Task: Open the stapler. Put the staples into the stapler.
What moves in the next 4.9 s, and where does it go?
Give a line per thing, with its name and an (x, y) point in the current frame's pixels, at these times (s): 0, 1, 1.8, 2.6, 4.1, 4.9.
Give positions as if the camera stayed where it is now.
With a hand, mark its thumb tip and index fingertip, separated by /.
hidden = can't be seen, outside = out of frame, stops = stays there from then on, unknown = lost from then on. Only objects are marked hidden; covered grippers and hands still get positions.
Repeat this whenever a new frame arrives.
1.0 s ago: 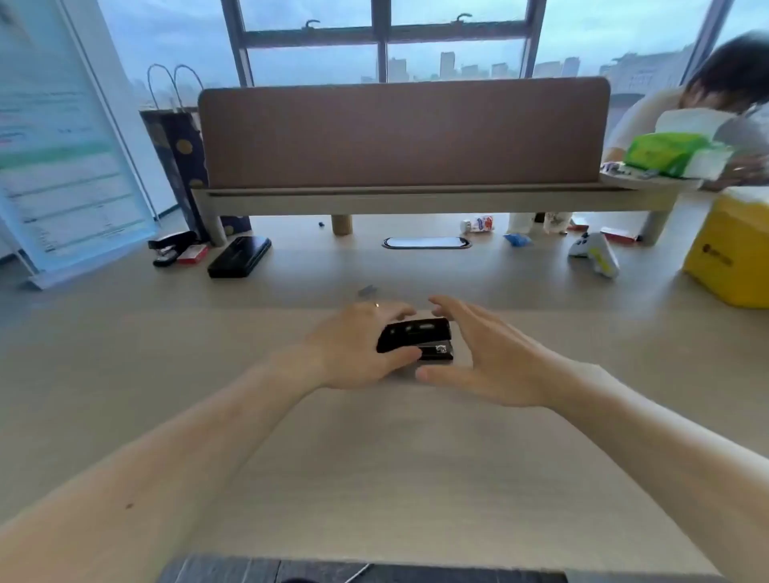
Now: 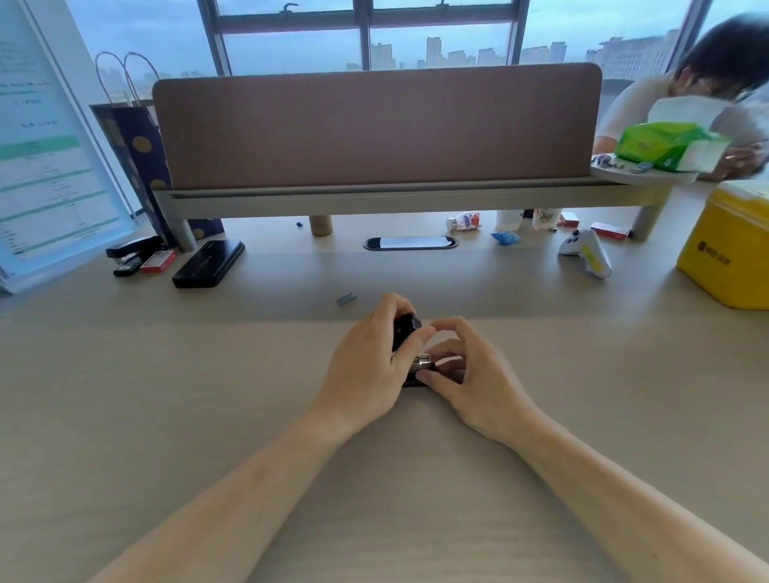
black stapler: (411, 356) (379, 371) stops
small silver strip of staples: (346, 298) (346, 298) (346, 298) (350, 294) (378, 325) (394, 349)
left hand: (429, 327)/(413, 322) (284, 340)/(313, 313) (345, 379)/(344, 367) (344, 296)/(344, 287) (374, 332)/(370, 329) (384, 352)/(386, 349)
right hand: (420, 374)/(427, 335) (421, 375)/(420, 360) (422, 377)/(420, 361) (416, 311)/(414, 315) (384, 319)/(381, 328) (410, 373)/(419, 358)

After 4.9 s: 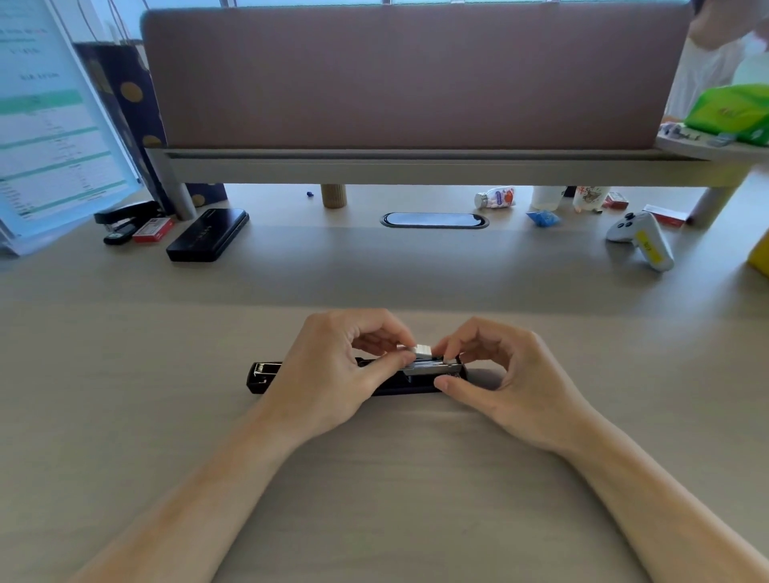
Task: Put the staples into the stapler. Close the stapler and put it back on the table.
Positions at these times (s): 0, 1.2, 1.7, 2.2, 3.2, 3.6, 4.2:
black stapler: (396, 379) (402, 376) (403, 376) (395, 373) (402, 363) (406, 374) (446, 360)
left hand: (409, 354)/(412, 352) (415, 369)/(419, 356) (417, 373)/(416, 366) (340, 393)/(347, 360) (424, 372)/(421, 329) (479, 339)/(429, 353) (460, 303)/(431, 357)
right hand: (439, 380)/(452, 364) (446, 373)/(452, 362) (446, 373)/(460, 365) (445, 377)/(454, 351) (444, 375)/(455, 321) (442, 374)/(454, 309) (442, 375)/(458, 296)

